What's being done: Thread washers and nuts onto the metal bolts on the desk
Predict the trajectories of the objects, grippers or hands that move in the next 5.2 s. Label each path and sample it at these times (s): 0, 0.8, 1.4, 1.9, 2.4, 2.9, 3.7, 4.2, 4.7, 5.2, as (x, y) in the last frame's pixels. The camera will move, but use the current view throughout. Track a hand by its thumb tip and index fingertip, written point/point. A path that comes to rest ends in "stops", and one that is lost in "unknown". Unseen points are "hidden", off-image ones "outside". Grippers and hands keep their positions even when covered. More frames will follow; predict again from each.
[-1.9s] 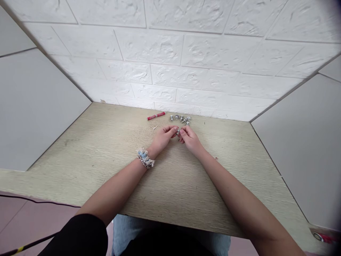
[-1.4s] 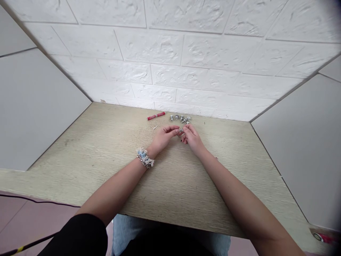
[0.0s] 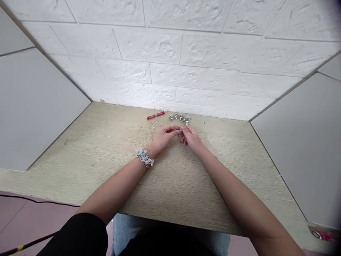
silver metal bolt: (181, 132) (176, 133) (178, 134) (179, 132) (180, 132) (177, 132) (170, 147) (169, 147) (170, 147) (174, 141)
left hand: (182, 131)/(184, 130) (176, 126)/(172, 137) (177, 128)/(175, 135) (177, 126)/(177, 129) (178, 128)/(179, 129) (176, 126)/(176, 127) (168, 124)/(168, 123) (167, 131)/(170, 124) (166, 132)/(170, 128) (164, 126)/(167, 115)
right hand: (181, 124)/(181, 133) (177, 134)/(179, 133) (185, 136)/(184, 136) (182, 125)/(180, 134) (182, 124)/(179, 136) (178, 129)/(179, 132) (178, 139)/(176, 129) (170, 147)/(168, 140) (167, 152)/(166, 147) (171, 143)/(168, 142)

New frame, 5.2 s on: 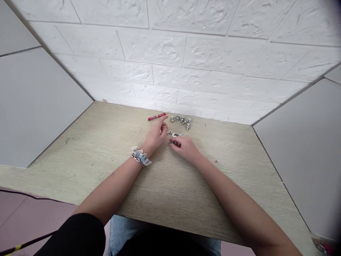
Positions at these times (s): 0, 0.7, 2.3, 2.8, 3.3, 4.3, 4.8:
silver metal bolt: (188, 126) (188, 126) (188, 126) (188, 126) (188, 126) (188, 124) (182, 133)
left hand: (165, 127)/(168, 117) (178, 136)/(180, 133) (180, 141)/(180, 141) (180, 142)/(180, 142) (178, 139)/(180, 136) (173, 135)/(177, 134) (181, 137)/(182, 131)
right hand: (171, 145)/(168, 144) (178, 133)/(176, 133) unknown

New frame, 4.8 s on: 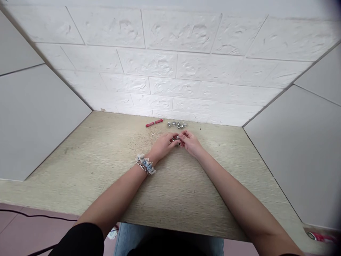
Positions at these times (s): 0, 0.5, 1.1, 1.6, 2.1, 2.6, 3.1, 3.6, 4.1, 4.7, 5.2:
right hand: (180, 135)/(182, 136) (182, 133)/(182, 143) (179, 141)/(179, 139) (179, 134)/(181, 145) (180, 140)/(180, 138) (179, 139)/(179, 140) (181, 133)/(181, 142) (181, 132)/(180, 144) (180, 135)/(179, 139) stops

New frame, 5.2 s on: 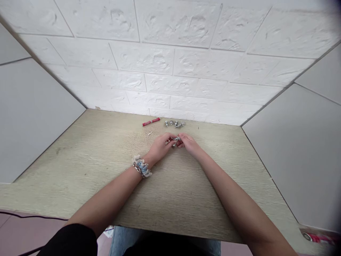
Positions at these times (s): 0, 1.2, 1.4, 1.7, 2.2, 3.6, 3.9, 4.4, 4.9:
right hand: (178, 134)/(176, 139) (178, 135)/(176, 139) (179, 136)/(179, 135) (181, 129)/(179, 142) (178, 140)/(177, 136) (177, 133)/(178, 142) (180, 142)/(177, 136) (179, 131)/(180, 145) (176, 137)/(177, 139)

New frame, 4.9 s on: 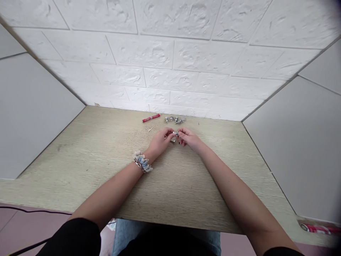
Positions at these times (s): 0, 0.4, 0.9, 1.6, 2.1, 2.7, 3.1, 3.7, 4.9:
right hand: (176, 133)/(177, 134) (177, 137)/(177, 134) (182, 124)/(179, 139) (177, 133)/(177, 134) (178, 133)/(176, 129) (183, 123)/(183, 142) (177, 128)/(178, 138) (178, 134)/(178, 133) (174, 135)/(175, 135)

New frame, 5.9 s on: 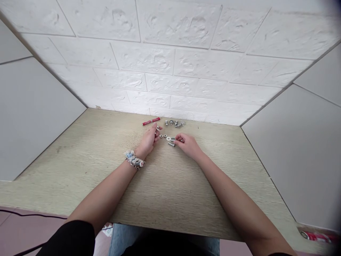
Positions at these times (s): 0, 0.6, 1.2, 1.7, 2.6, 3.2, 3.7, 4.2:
left hand: (157, 122)/(162, 129) (162, 133)/(159, 132) (160, 134)/(158, 137) (156, 128)/(158, 129) (162, 131)/(163, 127) (163, 134)/(162, 135) (164, 134)/(165, 134) (162, 132)/(164, 131)
right hand: (174, 142)/(175, 141) (174, 143)/(174, 143) (174, 143)/(174, 143) (174, 143)/(174, 143) (177, 138)/(175, 141) (176, 141)/(174, 141) (184, 126)/(184, 120) (180, 126)/(183, 121)

